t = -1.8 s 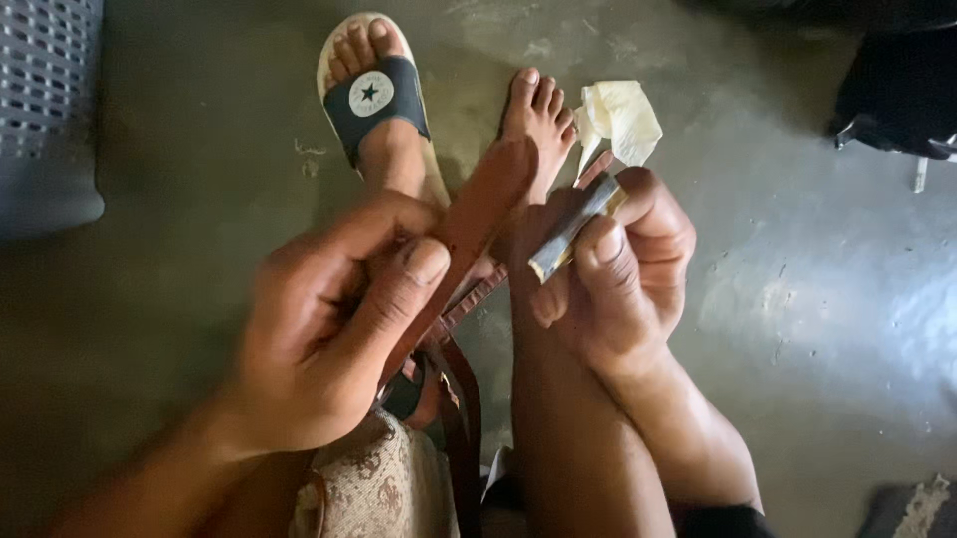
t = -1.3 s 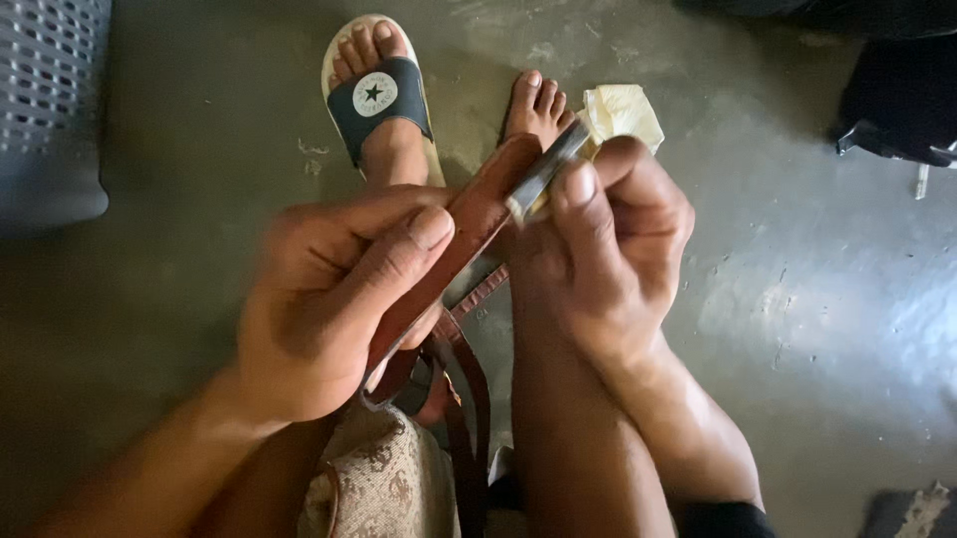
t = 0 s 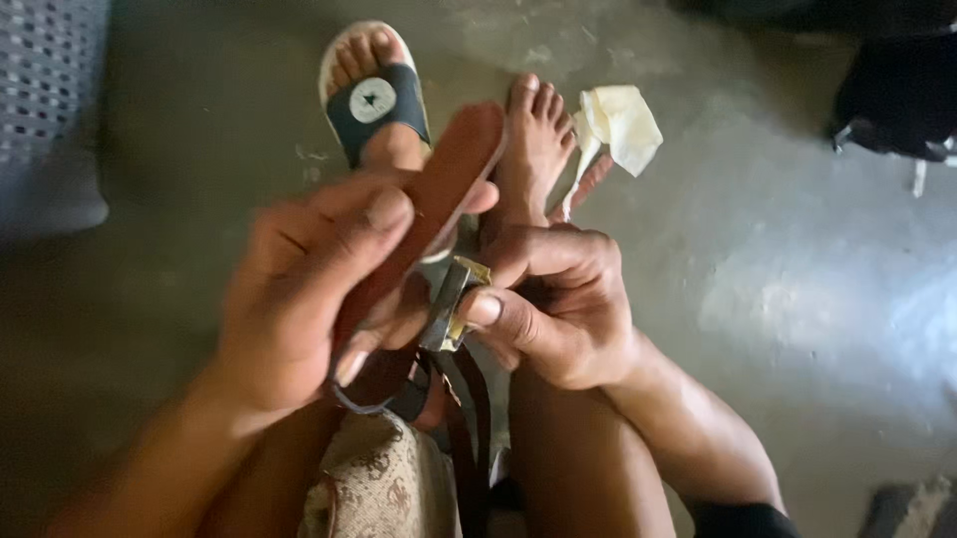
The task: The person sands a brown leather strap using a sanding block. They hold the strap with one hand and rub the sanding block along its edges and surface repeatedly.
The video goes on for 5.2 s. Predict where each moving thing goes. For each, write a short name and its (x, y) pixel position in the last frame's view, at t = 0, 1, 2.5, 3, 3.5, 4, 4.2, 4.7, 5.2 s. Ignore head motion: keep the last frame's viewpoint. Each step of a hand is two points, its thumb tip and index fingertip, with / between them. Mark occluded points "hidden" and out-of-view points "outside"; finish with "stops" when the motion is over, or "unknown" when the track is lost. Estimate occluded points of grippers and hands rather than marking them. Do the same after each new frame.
brown leather strap: (428, 205) (443, 234) (423, 238) (400, 235) (399, 231) (409, 242) (409, 242) (414, 234) (418, 239)
small grey and yellow sanding block: (453, 303) (505, 188) (449, 256) (450, 193) (434, 236) (440, 221) (439, 223) (443, 229) (529, 180)
left hand: (404, 217)/(484, 206) (433, 231)/(436, 275) (411, 212)/(409, 252) (389, 204)/(394, 241) (386, 207)/(398, 238) (394, 210)/(420, 239) (396, 211)/(426, 240) (401, 217)/(425, 247) (392, 227)/(415, 259)
right hand: (469, 312)/(465, 326) (525, 206)/(535, 249) (479, 234)/(491, 267) (459, 233)/(463, 286) (468, 193)/(478, 256) (445, 231)/(462, 278) (445, 231)/(471, 300) (461, 212)/(483, 259) (551, 172)/(557, 226)

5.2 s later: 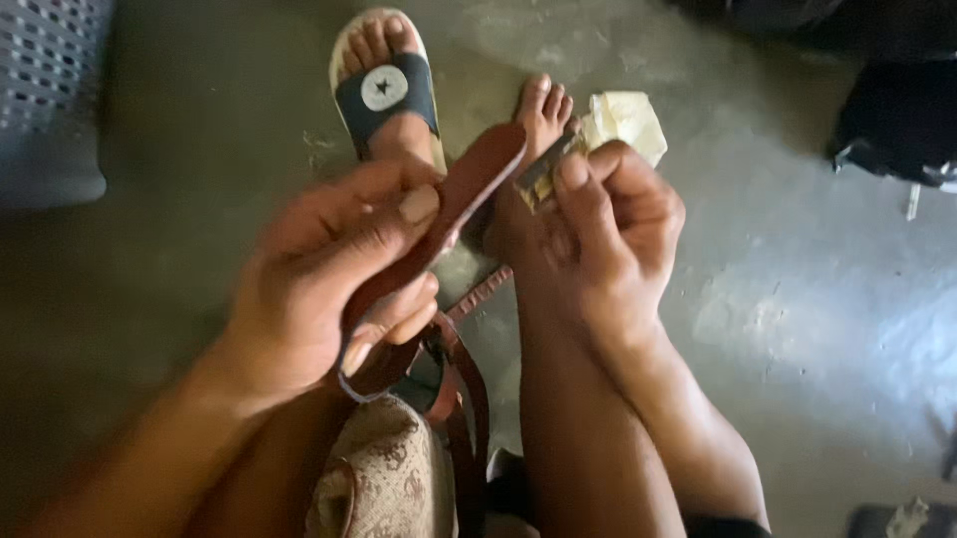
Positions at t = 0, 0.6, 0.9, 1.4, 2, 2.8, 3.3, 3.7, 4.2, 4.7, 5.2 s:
brown leather strap: (443, 221) (461, 258) (446, 242) (468, 216) (432, 246) (460, 223) (475, 213) (453, 210) (454, 228) (453, 205) (490, 207)
small grey and yellow sanding block: (549, 167) (522, 203) (497, 177) (439, 270) (450, 250) (596, 80) (532, 182) (505, 160) (463, 250) (507, 143) (450, 265)
left hand: (418, 208)/(439, 243) (460, 221)/(444, 293) (445, 214)/(439, 286) (430, 208)/(451, 274) (436, 205)/(426, 292) (442, 207)/(429, 293) (455, 208)/(432, 280) (440, 201)/(436, 287) (425, 197)/(417, 283) (437, 209)/(423, 299) (433, 215)/(437, 292)
right hand: (572, 160)/(574, 216) (540, 203)/(553, 241) (508, 217)/(513, 258) (503, 208)/(501, 274) (529, 157)/(514, 247) (561, 122)/(581, 188) (557, 181)/(555, 229) (525, 184)/(524, 230) (499, 216)/(495, 263) (525, 187)/(521, 240) (533, 197)/(490, 219)

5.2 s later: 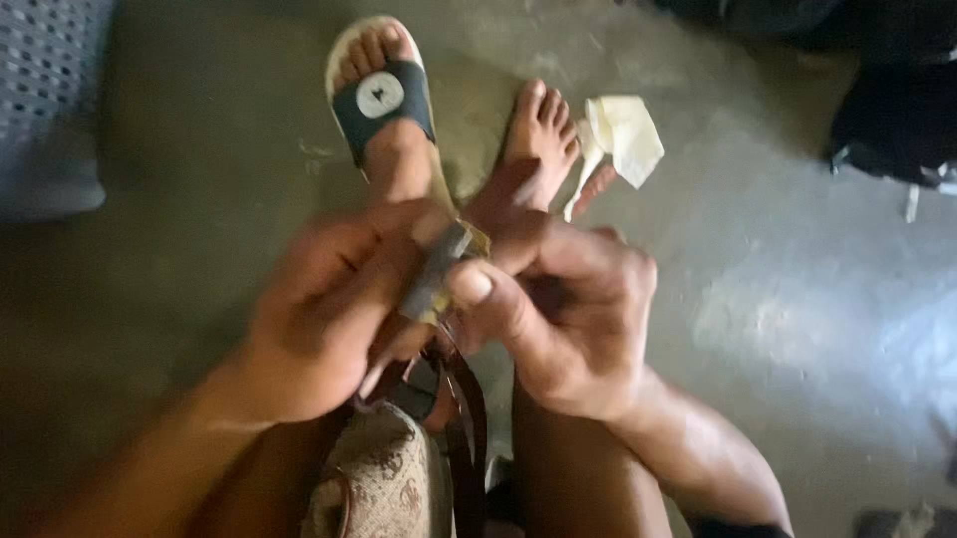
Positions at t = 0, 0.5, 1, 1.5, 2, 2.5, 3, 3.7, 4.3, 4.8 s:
brown leather strap: (481, 212) (443, 220) (473, 205) (451, 221) (477, 201) (424, 217) (466, 215) (429, 220) (435, 247) (421, 230)
small grey and yellow sanding block: (441, 272) (488, 145) (447, 258) (502, 149) (451, 266) (484, 149) (437, 280) (481, 153) (559, 138) (538, 151)
left hand: (423, 221)/(429, 300) (421, 218)/(413, 308) (418, 215)/(410, 306) (422, 233)/(420, 310) (414, 223)/(415, 305) (404, 221)/(407, 317) (403, 226)/(407, 306) (403, 222)/(406, 307) (400, 226)/(394, 321) (385, 212)/(367, 297)
right hand: (525, 202)/(482, 223) (535, 181)/(497, 252) (540, 172)/(494, 269) (535, 224)/(501, 284) (544, 170)/(509, 253) (509, 197)/(502, 265) (500, 215)/(498, 279) (507, 192)/(467, 256) (572, 139)/(561, 188) (555, 148)/(551, 193)

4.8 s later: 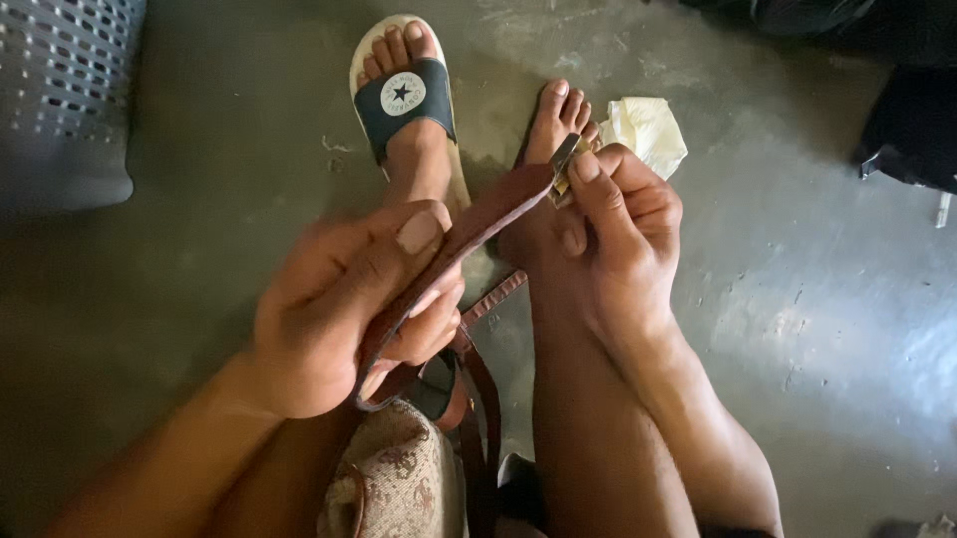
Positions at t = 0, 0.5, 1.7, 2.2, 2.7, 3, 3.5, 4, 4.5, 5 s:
brown leather strap: (459, 242) (460, 242) (494, 277) (487, 262) (471, 266) (459, 271) (462, 264) (445, 244) (447, 244) (476, 262)
small grey and yellow sanding block: (568, 164) (568, 169) (548, 213) (539, 219) (521, 220) (500, 229) (472, 275) (561, 217) (537, 278) (544, 256)
left hand: (428, 225)/(405, 303) (427, 226)/(406, 316) (489, 235)/(520, 267) (484, 221)/(506, 279) (466, 217)/(481, 273) (464, 216)/(471, 287) (459, 214)/(457, 256) (423, 220)/(440, 296) (427, 216)/(441, 303) (466, 232)/(457, 316)
right hand: (586, 162)/(580, 205) (585, 166)/(579, 209) (571, 217)/(568, 245) (556, 225)/(555, 245) (536, 239)/(532, 262) (537, 214)/(536, 247) (505, 255)/(508, 280) (585, 217)/(587, 247) (530, 290)/(535, 258) (557, 264)/(578, 223)

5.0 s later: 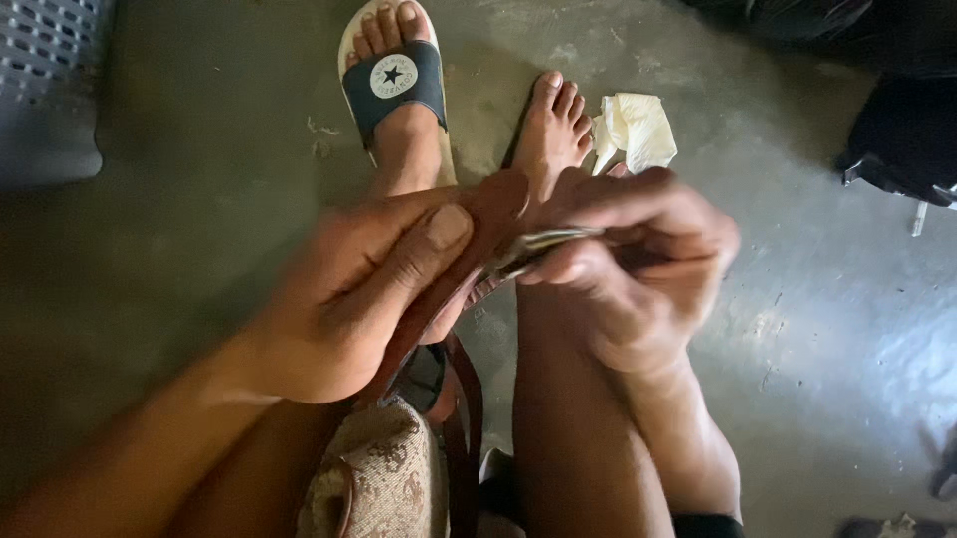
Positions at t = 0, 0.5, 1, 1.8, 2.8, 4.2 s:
brown leather strap: (468, 253) (472, 263) (452, 260) (453, 275) (445, 278) (436, 263)
small grey and yellow sanding block: (538, 248) (526, 240) (476, 270) (475, 286) (484, 257) (468, 244)
left hand: (459, 220)/(446, 308) (471, 223)/(463, 308) (464, 224)/(467, 288) (457, 219)/(439, 303) (462, 211)/(467, 287) (452, 202)/(441, 274)
right hand: (552, 256)/(573, 216) (552, 230)/(567, 211) (521, 269)/(536, 253) (523, 219)/(532, 230) (512, 214)/(512, 198) (500, 205)/(498, 218)

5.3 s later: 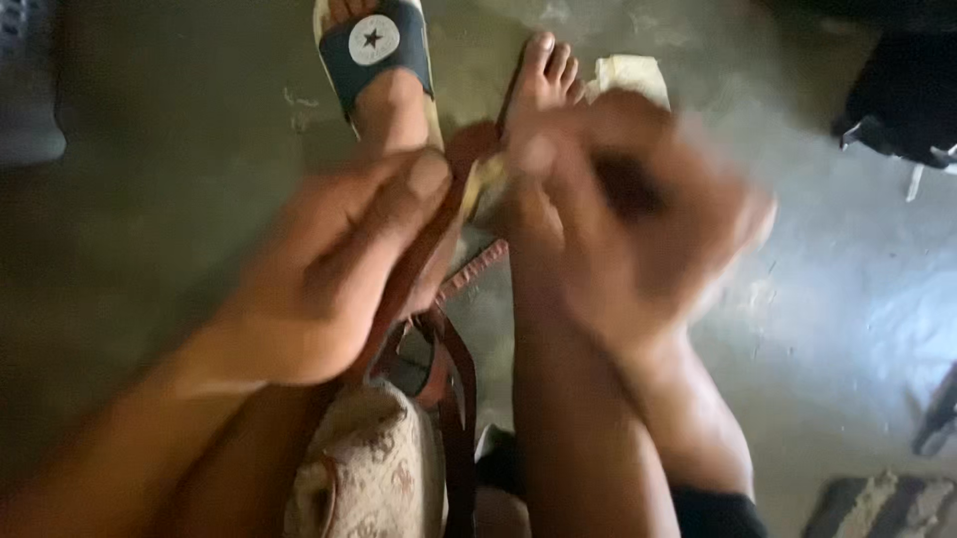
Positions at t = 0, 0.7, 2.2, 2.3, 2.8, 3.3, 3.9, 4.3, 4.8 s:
brown leather strap: (440, 224) (440, 281) (440, 247) (422, 277) (443, 242) (428, 276) (424, 282) (420, 275) (418, 268)
small grey and yellow sanding block: (486, 185) (441, 314) (479, 200) (455, 270) (482, 205) (460, 271) (458, 266) (451, 269) (445, 276)
left hand: (444, 185)/(436, 283) (444, 208)/(437, 296) (438, 206)/(437, 307) (433, 197)/(437, 287) (440, 197)/(432, 307) (443, 197)/(438, 302) (445, 205)/(438, 295) (443, 196)/(428, 295) (424, 180)/(439, 289)
right hand: (512, 159)/(516, 163) (518, 190)/(558, 226) (514, 158)/(496, 200) (515, 153)/(505, 193) (527, 171)/(500, 198) (530, 142)/(520, 193) (514, 164)/(518, 166) (497, 177)/(501, 187) (479, 234)/(466, 215)

